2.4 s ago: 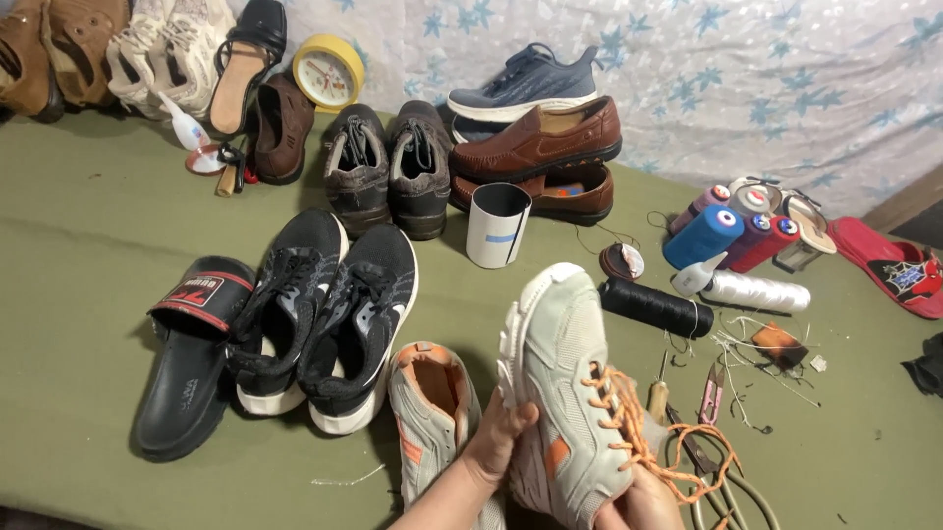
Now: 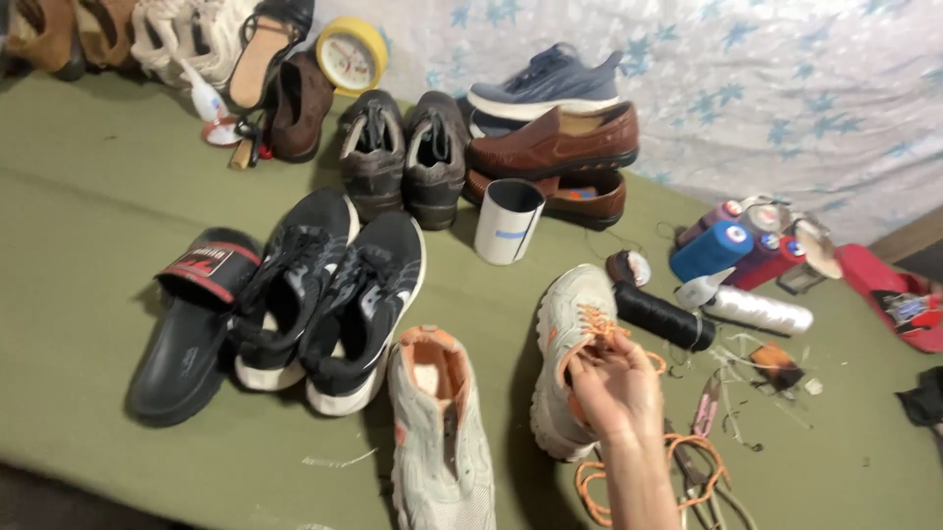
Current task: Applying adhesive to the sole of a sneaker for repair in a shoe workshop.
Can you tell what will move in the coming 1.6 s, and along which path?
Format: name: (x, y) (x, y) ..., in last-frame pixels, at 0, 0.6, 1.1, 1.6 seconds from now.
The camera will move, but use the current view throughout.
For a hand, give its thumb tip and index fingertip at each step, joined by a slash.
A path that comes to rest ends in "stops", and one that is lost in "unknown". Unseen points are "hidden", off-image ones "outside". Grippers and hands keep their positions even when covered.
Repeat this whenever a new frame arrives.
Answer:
right hand: (617, 339)/(607, 332) (751, 408)/(751, 351) (617, 376)/(617, 364) (604, 397)/(624, 358)

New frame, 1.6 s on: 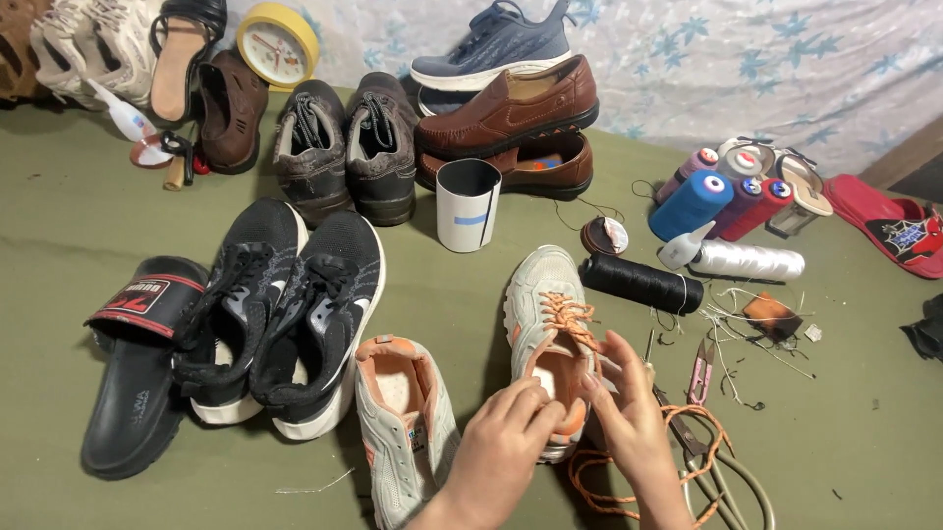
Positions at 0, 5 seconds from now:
gray and orange sneaker without laces: (405, 427) (473, 335)
left hand: (552, 432)/(559, 409) (436, 325)/(455, 318)

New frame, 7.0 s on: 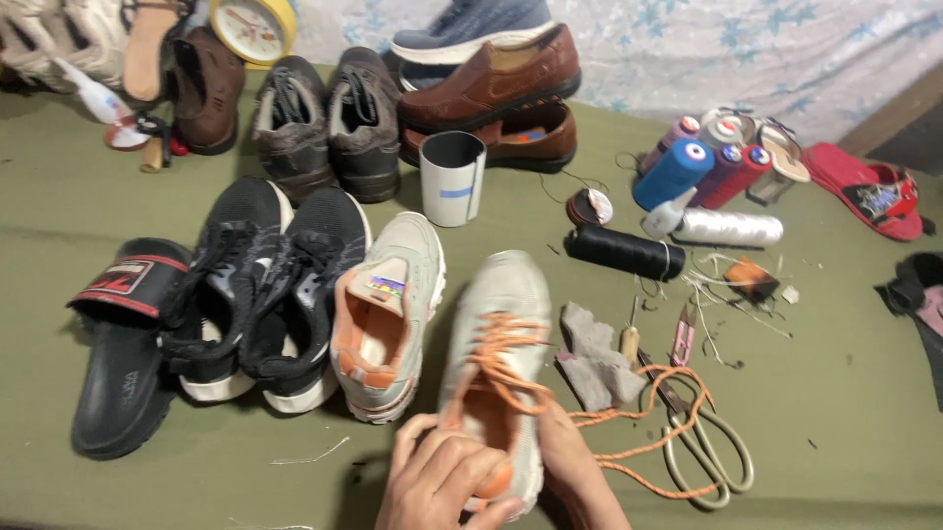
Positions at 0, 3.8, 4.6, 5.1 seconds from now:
gray sneaker with orange laces: (498, 375) (483, 375) (494, 339) (494, 339)
small white glue bottle: (663, 219) (663, 219) (677, 182) (577, 347)
small white conical glue cap: (685, 199) (685, 199) (712, 166) (531, 308)
left hand: (509, 495)/(499, 457) (438, 413)/(439, 387) (455, 375)/(441, 328) (543, 328)/(554, 312)
right hand: (527, 411)/(513, 406) (541, 484)/(520, 469) (674, 184)/(701, 175) (588, 352)/(559, 328)

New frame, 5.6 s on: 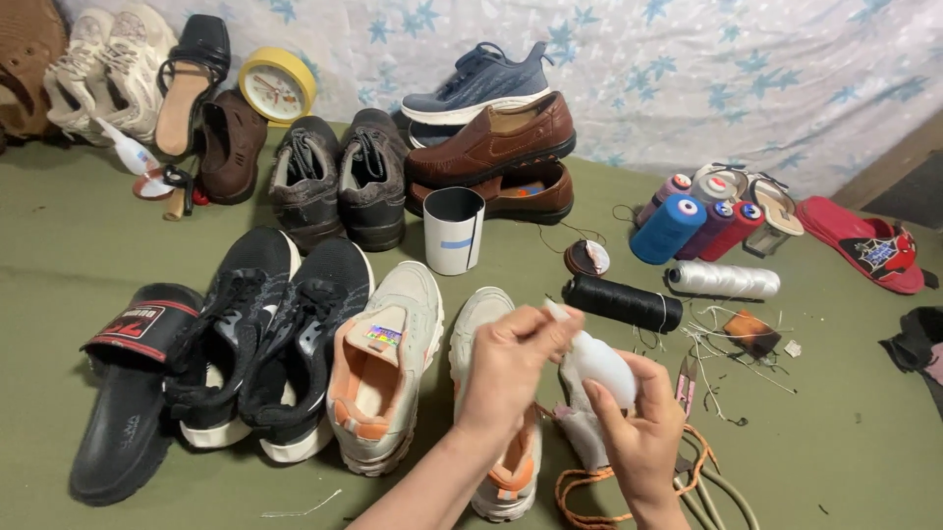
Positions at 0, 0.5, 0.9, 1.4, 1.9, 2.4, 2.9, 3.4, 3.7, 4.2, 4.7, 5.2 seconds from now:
gray sneaker with orange laces: (492, 405) (492, 405) (492, 405) (504, 411) (523, 389) (517, 344) (469, 415) (467, 424) (474, 425) (482, 421) stops
small white glue bottle: (601, 370) (671, 387) (664, 389) (672, 394) (652, 386) (669, 394) (575, 422) (509, 478) (498, 487) (506, 472) (543, 454) (524, 465)
small white conical glue cap: (556, 311) (549, 331) (546, 339) stops
left hand: (575, 325)/(580, 329) (578, 337)/(587, 335) (558, 336)/(542, 275) (525, 366)/(483, 306) (517, 334)/(508, 297) (496, 366)/(497, 296) (452, 479)/(415, 450) (441, 524)/(404, 473) (446, 510)/(400, 456) (448, 513)/(413, 470) (424, 517)/(413, 482) (436, 520)/(434, 507)
right hand: (590, 390)/(612, 359) (666, 404)/(669, 387) (658, 406)/(660, 383) (679, 404)/(655, 378) (674, 384)/(635, 370) (689, 400)/(659, 368) (588, 427)/(573, 393) (516, 489)/(520, 446) (507, 500)/(510, 459) (513, 485)/(517, 448) (546, 470)/(557, 433) (530, 480)/(538, 446)

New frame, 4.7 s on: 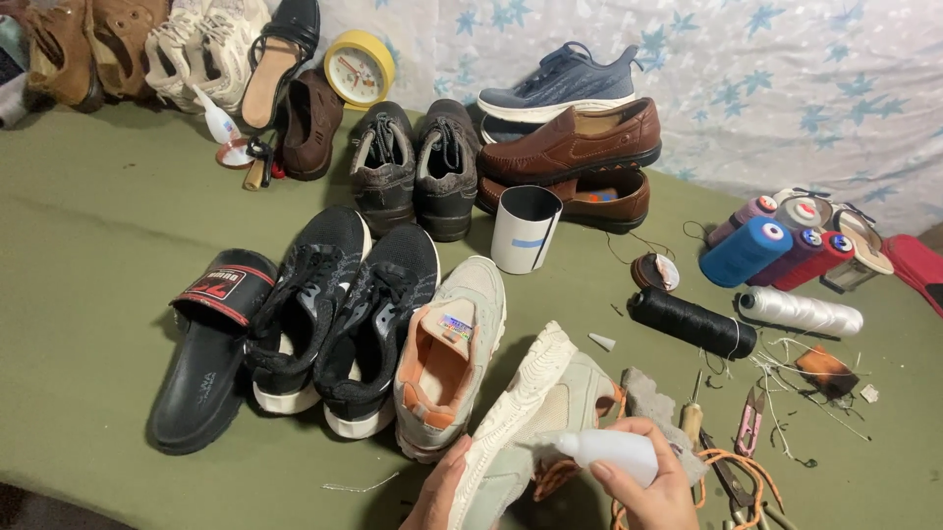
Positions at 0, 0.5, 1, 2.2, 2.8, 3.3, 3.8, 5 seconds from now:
gray sneaker with orange laces: (530, 415) (533, 417) (538, 417) (522, 425) (500, 436) (510, 439) (509, 442) (496, 455)
small white glue bottle: (613, 455) (594, 464) (601, 452) (655, 382) (649, 411) (659, 411) (658, 416) (680, 440)
left hand: (476, 499)/(468, 464) (487, 504)/(489, 492) (488, 506)/(490, 498) (463, 503)/(452, 474) (586, 494)/(585, 411) (589, 473)/(594, 413) (590, 458)/(598, 413) (567, 470)/(604, 441)
right hand: (600, 471)/(613, 435) (583, 479)/(593, 446) (589, 461)/(601, 432) (652, 379)/(657, 366) (659, 414)/(645, 394) (651, 422)/(664, 389) (648, 427)/(666, 391) (671, 448)/(694, 404)

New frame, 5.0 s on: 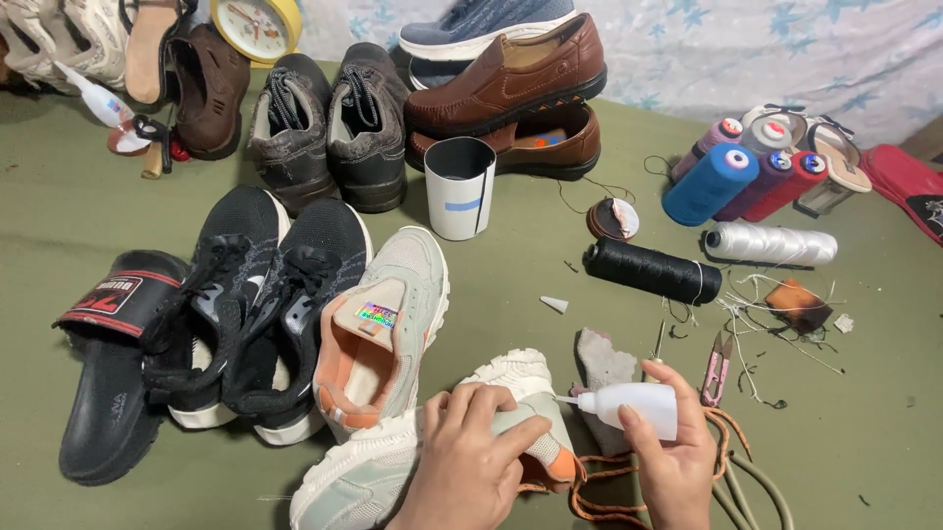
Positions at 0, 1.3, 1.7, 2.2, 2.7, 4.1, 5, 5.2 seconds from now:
gray sneaker with orange laces: (435, 453) (474, 488) (481, 484) (477, 486) (473, 488) (521, 451) stops
small white glue bottle: (634, 409) (683, 437) (665, 436) (670, 439) (683, 450) (646, 301) (625, 348) (627, 358)
small white conical glue cap: (554, 303) (554, 303) (554, 303) (554, 303) (554, 303) (560, 300) (566, 313) (573, 328)
left hand: (507, 464)/(544, 429) (588, 515)/(600, 441) (583, 526)/(582, 474) outside/(584, 468) (587, 528)/(584, 469) (581, 344)/(578, 339) (572, 323)/(576, 313) (581, 333)/(589, 329)
right hand: (624, 420)/(647, 368) (676, 441)/(699, 400) (655, 443)/(680, 399) (656, 442)/(685, 401) (672, 453)/(697, 412) (652, 300)/(644, 277) (612, 363)/(614, 323) (609, 382)/(618, 335)

